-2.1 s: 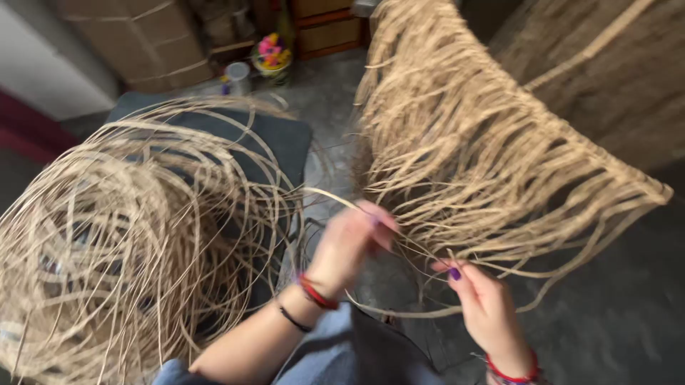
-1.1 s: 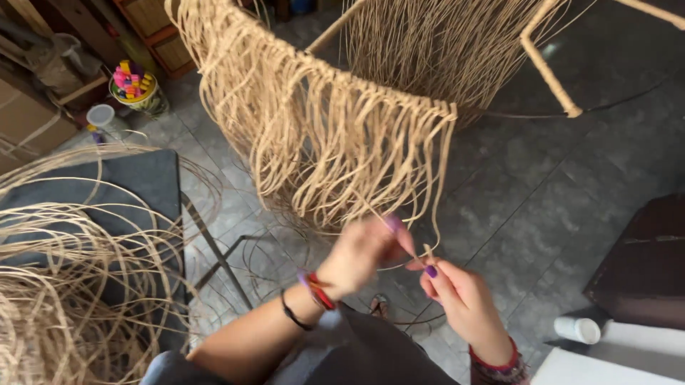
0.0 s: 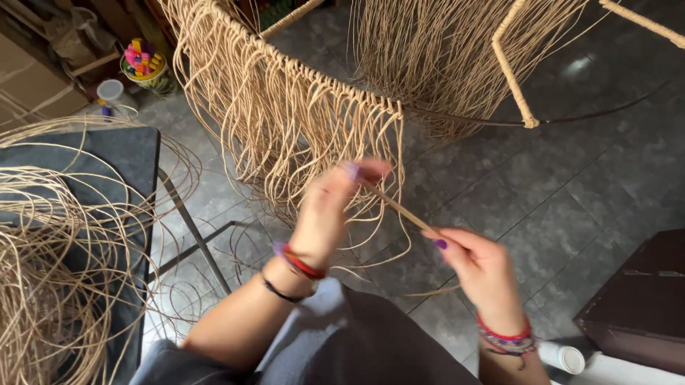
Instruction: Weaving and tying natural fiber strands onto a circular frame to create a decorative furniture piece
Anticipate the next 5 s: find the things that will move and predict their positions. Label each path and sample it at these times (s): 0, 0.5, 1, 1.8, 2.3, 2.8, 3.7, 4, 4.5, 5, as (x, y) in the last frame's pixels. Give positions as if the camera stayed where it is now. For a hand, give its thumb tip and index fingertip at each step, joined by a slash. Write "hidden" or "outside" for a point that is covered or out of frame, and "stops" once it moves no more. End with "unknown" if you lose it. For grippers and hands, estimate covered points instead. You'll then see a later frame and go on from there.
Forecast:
tan fiber strand: (405, 212) (332, 231) (391, 239) (389, 212) (387, 223) (420, 197) (436, 86) (423, 122) (446, 135) (440, 139)
left hand: (351, 167)/(385, 170) (409, 255)/(420, 220) (383, 269)/(389, 213) (314, 214)/(308, 218) (330, 214)/(325, 218) (377, 201)/(368, 207) (389, 178)/(392, 162) (430, 160)/(414, 112) (464, 182)/(464, 181) (437, 114)/(428, 99)
right hand: (441, 244)/(429, 231) (418, 253)/(422, 264) (407, 246)/(405, 247) (438, 229)/(429, 227) (428, 239)/(421, 242) (457, 204)/(455, 211) (500, 100)/(489, 91) (437, 116)/(429, 114) (468, 178)/(435, 160) (459, 166)/(447, 153)

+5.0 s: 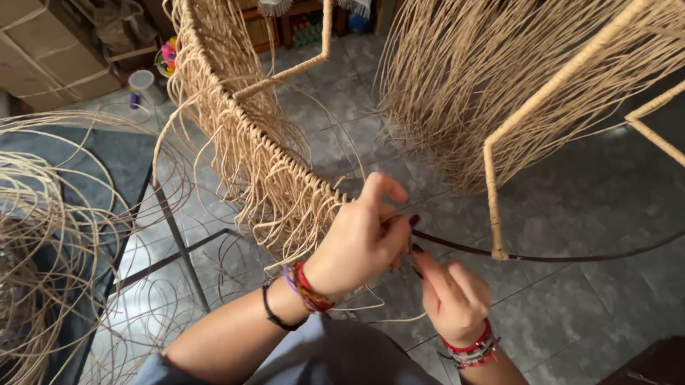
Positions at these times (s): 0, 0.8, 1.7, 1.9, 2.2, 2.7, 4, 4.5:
tan fiber strand: (410, 246) (404, 242) (393, 241) (385, 244) (381, 238) (372, 240) (372, 213) (368, 202)
left hand: (409, 222)/(402, 204) (269, 193)/(258, 211) (226, 168)/(221, 161) (352, 221)/(379, 210) (284, 214)/(301, 208) (345, 247)/(368, 204) (347, 141)/(349, 171) (345, 131)/(348, 142)
right hand: (427, 278)/(419, 258) (422, 261)/(410, 254) (396, 264)/(383, 259) (396, 262)/(376, 257) (386, 260)/(372, 255) (367, 264)/(354, 253) (384, 253)/(371, 250) (379, 238)/(367, 243)

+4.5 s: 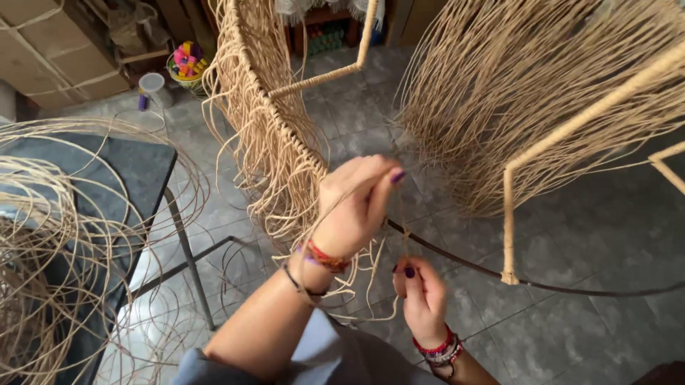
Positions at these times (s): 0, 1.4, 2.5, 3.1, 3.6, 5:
tan fiber strand: (407, 235) (345, 268) hidden hidden hidden hidden
tan fiber strand: hidden hidden hidden hidden outside (68, 270)
left hand: (398, 170)/(398, 178) (344, 248)/(362, 231) (153, 294)/(157, 275) outside outside (22, 270)/(38, 248)
right hand: (411, 269)/(396, 272) (406, 236)/(406, 228) (203, 331)/(174, 310) outside outside (153, 279)/(158, 291)

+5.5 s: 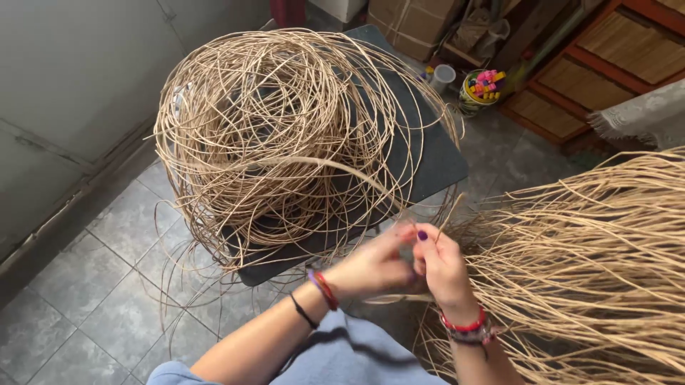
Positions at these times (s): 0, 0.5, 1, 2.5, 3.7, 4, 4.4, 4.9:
tan fiber strand: (369, 180) (311, 179) (359, 198) (367, 183) (456, 250) (461, 313) outside outside
left hand: (412, 272)/(424, 261) (346, 206)/(357, 185) (398, 284)/(396, 279) (351, 154)/(357, 160) (451, 327)/(474, 337) outside outside outside
right hand: (421, 234)/(406, 233) (435, 270)/(419, 274) (425, 262)/(411, 249) (422, 285)/(407, 296) (418, 334)/(403, 340) outside outside outside

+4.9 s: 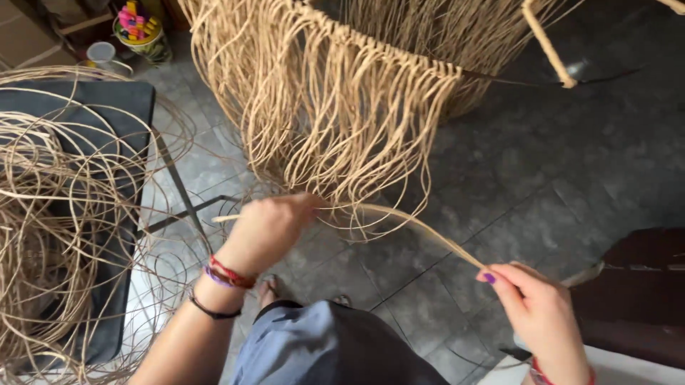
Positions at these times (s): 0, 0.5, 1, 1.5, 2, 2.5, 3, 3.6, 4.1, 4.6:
tan fiber strand: (412, 221) (429, 219) (436, 202) (456, 178) (473, 172) (463, 154) (517, 105) (484, 94) (501, 98) (499, 101)
left hand: (313, 211)/(320, 205) (350, 215)/(354, 218) (354, 196)/(358, 203) (435, 199)/(426, 187) (481, 179)/(461, 182) (429, 150)/(428, 168) (484, 126)/(495, 123) (466, 124)/(459, 143) (519, 91)/(513, 98) (485, 126)/(502, 108)
right hand: (493, 277)/(484, 273) (476, 256)/(473, 259) (479, 213)/(479, 219) (479, 173)/(481, 177) (482, 171)/(485, 177) (497, 160)/(493, 161) (563, 101)/(538, 103) (493, 119)/(503, 82) (497, 125)/(501, 136) (491, 133)/(478, 133)

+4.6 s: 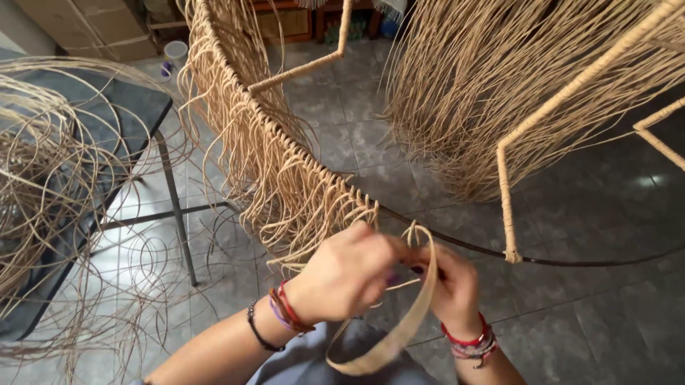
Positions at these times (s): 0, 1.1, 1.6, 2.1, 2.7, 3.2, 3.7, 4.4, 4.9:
tan fiber strand: (426, 241) (405, 240) (403, 240) (396, 235) (335, 235) (364, 205) (366, 233) (320, 222) (358, 203)
left hand: (382, 270)/(407, 258) (301, 207)/(330, 197) (275, 195)/(284, 182) (237, 234)/(253, 194) (349, 227)/(374, 216) (358, 156)/(364, 163) (323, 260)/(343, 259) (293, 237)/(306, 253) (331, 252)/(358, 218)
right hand: (422, 265)/(408, 261) (403, 260)/(401, 256) (401, 257)/(394, 254) (397, 258)/(383, 252) (380, 245)/(372, 231) (371, 251)/(374, 246) (361, 276)/(355, 272) (384, 232)/(385, 225) (401, 218)/(400, 197)

